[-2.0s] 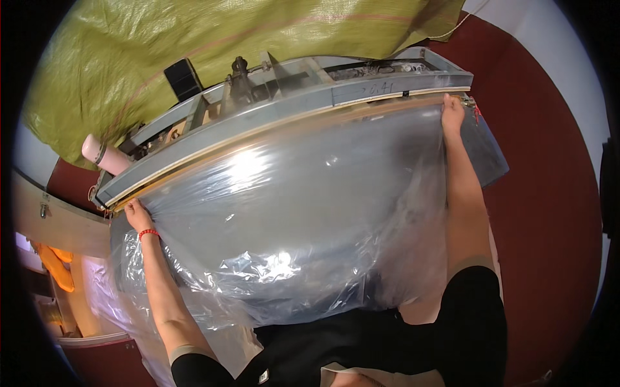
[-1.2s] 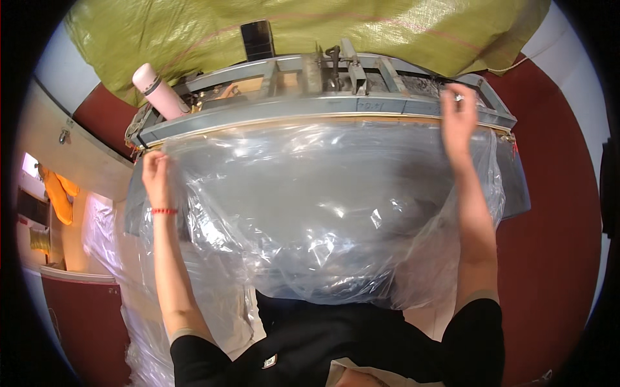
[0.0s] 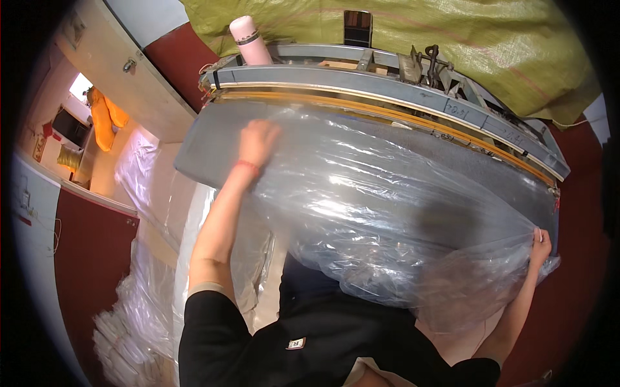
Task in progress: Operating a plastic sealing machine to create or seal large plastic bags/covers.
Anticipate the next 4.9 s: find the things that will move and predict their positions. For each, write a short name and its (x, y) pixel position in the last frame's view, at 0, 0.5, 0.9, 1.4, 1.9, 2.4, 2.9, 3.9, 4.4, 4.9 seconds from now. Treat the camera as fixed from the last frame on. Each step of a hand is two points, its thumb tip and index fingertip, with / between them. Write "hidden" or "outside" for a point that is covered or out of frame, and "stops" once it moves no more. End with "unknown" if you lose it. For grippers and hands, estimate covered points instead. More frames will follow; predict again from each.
clear plastic cover: (383, 223) (394, 222) (400, 204) (406, 202) (426, 229) (454, 273) (470, 326) hidden hidden hidden
long clear plastic sheet: hidden hidden hidden hidden hidden hidden hidden (189, 234) (235, 255) (245, 260)
left hand: (278, 132)/(273, 123) (277, 108)/(273, 111) (255, 93)/(257, 98) (246, 96)/(244, 96) (228, 164)/(228, 164) (416, 280)/(425, 274) (309, 226)/(313, 218) (226, 256)/(226, 255) (333, 303)/(335, 300) (352, 272)/(346, 267)
right hand: (538, 229)/(539, 233) (546, 224)/(544, 227) (536, 174)/(534, 177) (541, 178)/(542, 180) (511, 298)/(514, 303) (492, 352)/(494, 354) (515, 331)/(517, 331) (352, 259)/(351, 248) (304, 274)/(311, 268) (372, 259)/(387, 259)

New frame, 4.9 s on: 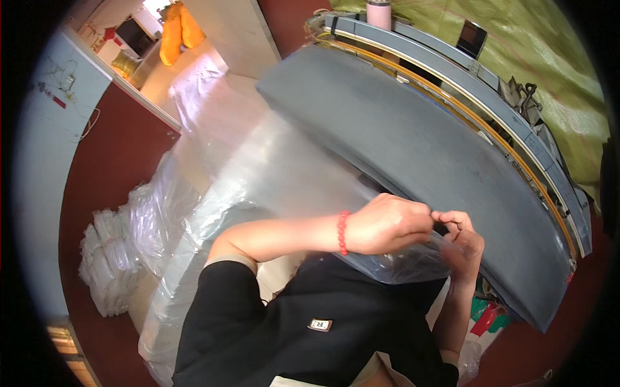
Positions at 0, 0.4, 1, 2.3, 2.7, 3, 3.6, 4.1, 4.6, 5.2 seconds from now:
long clear plastic sheet: (320, 193) (361, 212) (421, 171) (424, 184) (396, 168) (385, 161) (381, 164) (426, 176) stops
clear plastic sheet: hidden hidden hidden hidden (236, 206) (222, 227) (224, 222) (217, 206) (279, 175) (451, 264)
left hand: (423, 239)/(421, 232) (459, 165)/(463, 157) (256, 3)/(254, 1) (262, 71)/(263, 66) (189, 212)/(180, 212) (184, 268)/(183, 269) (179, 266)/(181, 266) (190, 172)/(194, 174) (258, 82)/(265, 81) (427, 135)/(430, 115)
right hand: (441, 235)/(450, 241) (485, 309)/(487, 306) (541, 296)/(542, 292) (549, 267)/(559, 265) (566, 222)/(574, 218) (554, 182)/(563, 175) (547, 176)/(553, 165) (447, 145)/(446, 133) (303, 219)/(304, 213) (542, 364)/(545, 358)

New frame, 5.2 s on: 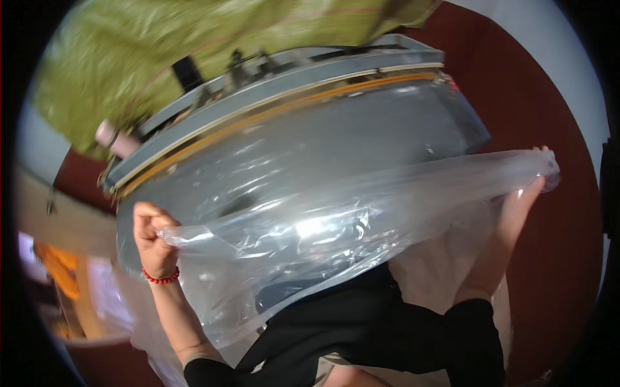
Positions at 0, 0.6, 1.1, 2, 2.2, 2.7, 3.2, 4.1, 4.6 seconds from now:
long clear plastic sheet: (291, 169) (336, 169) (324, 171) (275, 220) (270, 221) (287, 218) (296, 218) (299, 213) (292, 212)
clear plastic sheet: (339, 227) (343, 209) (333, 191) (280, 242) (250, 235) (277, 227) (290, 228) (299, 203) (288, 213)
left hand: (176, 225)/(170, 207) (223, 172)/(224, 177) (219, 172)/(220, 178) (132, 277)/(134, 280) (78, 244)/(74, 240) (165, 219)/(158, 207) (168, 194)/(164, 198) (138, 183)/(140, 187) (135, 189)/(137, 188)
right hand: (522, 160)/(518, 153) (473, 162)/(472, 170) (432, 106)/(443, 104) (436, 96)/(440, 97) (441, 96)/(447, 94) (460, 103)/(465, 105) (506, 123)/(503, 121) (430, 78)/(433, 81) (432, 75)/(429, 80)

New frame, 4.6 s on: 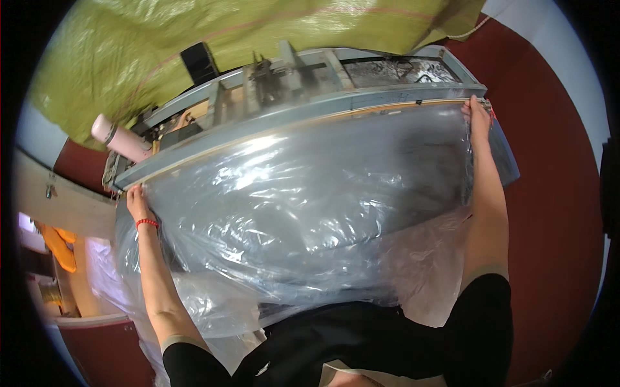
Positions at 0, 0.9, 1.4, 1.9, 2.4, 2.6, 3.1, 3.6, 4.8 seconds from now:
long clear plastic sheet: (300, 213) (263, 289) (300, 293) (344, 233) (366, 230) (377, 227) (302, 240) (282, 254) (311, 241)
clear plastic sheet: (300, 227) (270, 286) (309, 290) (367, 258) (396, 240) (422, 235) (365, 264) (298, 262) (316, 245)
left hand: (135, 187)/(138, 185) (172, 298)/(171, 294) (151, 285)/(152, 284) (133, 210)/(122, 208) (443, 189)/(442, 187) (468, 176)/(464, 175) (309, 311)/(316, 307) (137, 242)/(141, 233) (136, 198)/(136, 197)
right hand: (475, 100)/(470, 104) (262, 201)/(267, 199) (540, 175)/(538, 178) (508, 150)/(511, 153) (505, 146)/(507, 151) (504, 145)/(506, 150) (505, 143)/(508, 144) (507, 143)/(510, 146) (531, 144)/(526, 144)

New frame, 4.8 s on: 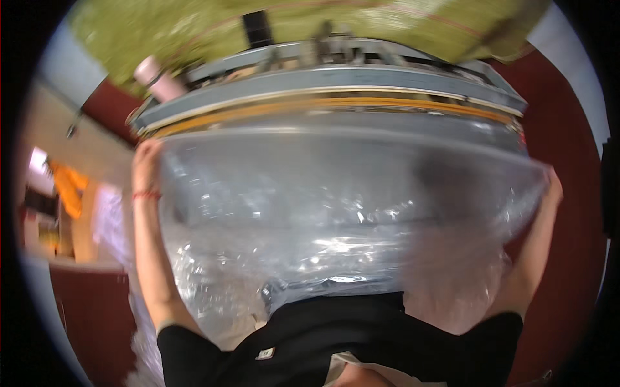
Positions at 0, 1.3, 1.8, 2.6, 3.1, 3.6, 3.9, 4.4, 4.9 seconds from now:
long clear plastic sheet: (334, 218) (323, 196) (262, 245) (311, 255) (376, 218) (387, 240) (366, 246) (320, 217) (312, 234)
clear plastic sheet: (339, 223) (327, 207) (273, 247) (325, 260) (390, 245) (434, 239) (447, 216) (343, 239) (336, 257)
left hand: (161, 146)/(162, 145) (151, 155)/(151, 154) (141, 225)/(138, 218) (128, 219)/(128, 219) (157, 142)/(150, 138) (509, 189)/(507, 189) (418, 206)/(441, 211) (187, 238)/(181, 229) (215, 255)/(209, 249)
right hand: (549, 171)/(545, 170) (518, 133)/(517, 133) (246, 144)/(237, 117) (542, 180)/(542, 183) (528, 172)/(530, 176) stops

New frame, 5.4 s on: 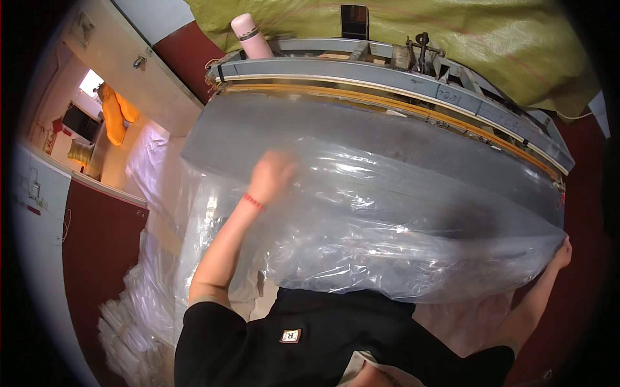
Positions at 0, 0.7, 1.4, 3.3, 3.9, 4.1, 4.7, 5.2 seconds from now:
long clear plastic sheet: (368, 223) (385, 209) (399, 184) (339, 202) (360, 198) (395, 204) (411, 213) (354, 194)
clear plastic sheet: (378, 237) (391, 220) (398, 193) (345, 211) (364, 212) (392, 235) (440, 267) (380, 244)
left hand: (297, 168)/(293, 155) (254, 108)/(257, 110) (248, 91)/(246, 97) (237, 182)/(240, 167) (240, 140)/(230, 122) (239, 122)/(232, 113) (511, 279)/(513, 278) (191, 192)/(196, 184)
right hand: (567, 236)/(567, 238) (588, 237)/(585, 232) (550, 175)/(551, 177) (524, 147)/(522, 141) (561, 228)/(562, 229) (558, 213)/(558, 215) (561, 219)/(557, 224) (560, 220)/(560, 220)

